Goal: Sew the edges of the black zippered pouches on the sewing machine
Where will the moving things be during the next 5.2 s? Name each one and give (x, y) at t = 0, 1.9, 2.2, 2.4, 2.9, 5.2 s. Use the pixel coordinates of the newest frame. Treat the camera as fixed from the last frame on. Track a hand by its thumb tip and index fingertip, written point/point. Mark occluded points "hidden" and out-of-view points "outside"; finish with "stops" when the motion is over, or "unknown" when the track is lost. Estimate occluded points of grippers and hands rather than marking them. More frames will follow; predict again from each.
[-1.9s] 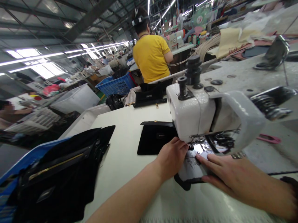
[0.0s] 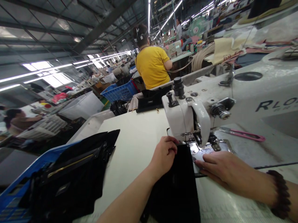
black pouch with gold zipper: (176, 185) (189, 185) (195, 191) (189, 186) (188, 203) (183, 187)
pink thread snips: (243, 134) (199, 157) (245, 132) (250, 134) stops
left hand: (170, 152)/(176, 155) (162, 163)/(170, 161) (184, 174)/(183, 163) (214, 214)/(210, 202) (178, 210)/(190, 192) outside
right hand: (200, 166)/(199, 169) (219, 158)/(199, 153) (262, 139)/(242, 128) (250, 180)/(235, 168) unknown

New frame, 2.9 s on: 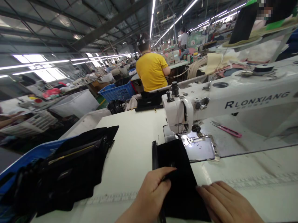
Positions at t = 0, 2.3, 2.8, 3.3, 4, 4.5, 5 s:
black pouch with gold zipper: (177, 178) (174, 170) (173, 168) (171, 154) (167, 141) (164, 131) (162, 127)
left hand: (169, 182)/(179, 172) (190, 198)/(191, 202) (189, 189)/(191, 193) (186, 176)/(188, 174) (179, 158)/(181, 153) (177, 148)/(178, 144) (175, 144)/(176, 142)

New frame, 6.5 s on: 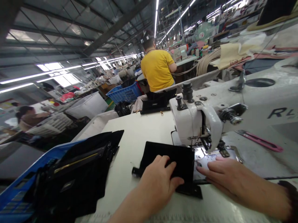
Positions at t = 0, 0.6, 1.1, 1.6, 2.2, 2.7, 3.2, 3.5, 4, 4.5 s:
black pouch with gold zipper: (168, 166) (175, 178) (171, 174) (171, 174) (172, 172) (171, 166) (168, 157) (168, 153) (168, 151) (167, 148)
left hand: (182, 177)/(177, 163) outside/(205, 182) (209, 208)/(204, 177) (209, 195)/(202, 175) (208, 196)/(207, 181) (204, 186)/(202, 174) (197, 174)/(197, 161) (194, 169)/(195, 159) (194, 167)/(195, 158) (193, 163)/(195, 156)
right hand: (210, 173)/(200, 175) (219, 190)/(210, 195) (232, 187)/(211, 188) (232, 192)/(207, 182) (233, 197)/(214, 193) (227, 186)/(206, 180) (219, 167)/(200, 165) (218, 165)/(198, 159) (213, 157)/(200, 158) (207, 148)/(198, 160)

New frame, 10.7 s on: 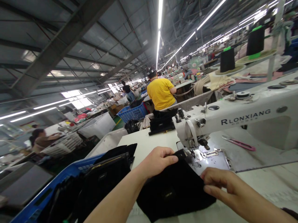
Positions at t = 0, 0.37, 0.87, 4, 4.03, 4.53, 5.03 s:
black pouch with gold zipper: (175, 187) (174, 184) (179, 184) (183, 169) stops
left hand: (178, 159)/(174, 164) (177, 156)/(177, 160) (183, 157)/(184, 159) (189, 150)/(195, 149) stops

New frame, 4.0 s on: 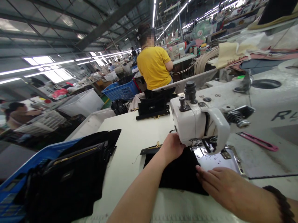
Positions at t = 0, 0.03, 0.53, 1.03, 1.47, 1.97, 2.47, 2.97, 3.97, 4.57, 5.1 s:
black pouch with gold zipper: (176, 168) (176, 169) (176, 168) (177, 170) (177, 168) (177, 164) (175, 160) (168, 157) (168, 157) (168, 157) (167, 148)
left hand: (185, 143)/(193, 142) (185, 143)/(193, 142) (185, 143)/(192, 141) (185, 145)/(193, 142) (184, 143)/(191, 142) (182, 140)/(187, 141) unknown
right hand: (217, 186)/(198, 181) (217, 186)/(198, 181) (214, 183)/(197, 178) (217, 187)/(197, 180) (214, 183)/(197, 177) (208, 175)/(195, 171) (203, 167)/(193, 165) (210, 176)/(209, 179) (208, 181)/(213, 189) (208, 186)/(209, 187) (204, 174)/(199, 171)

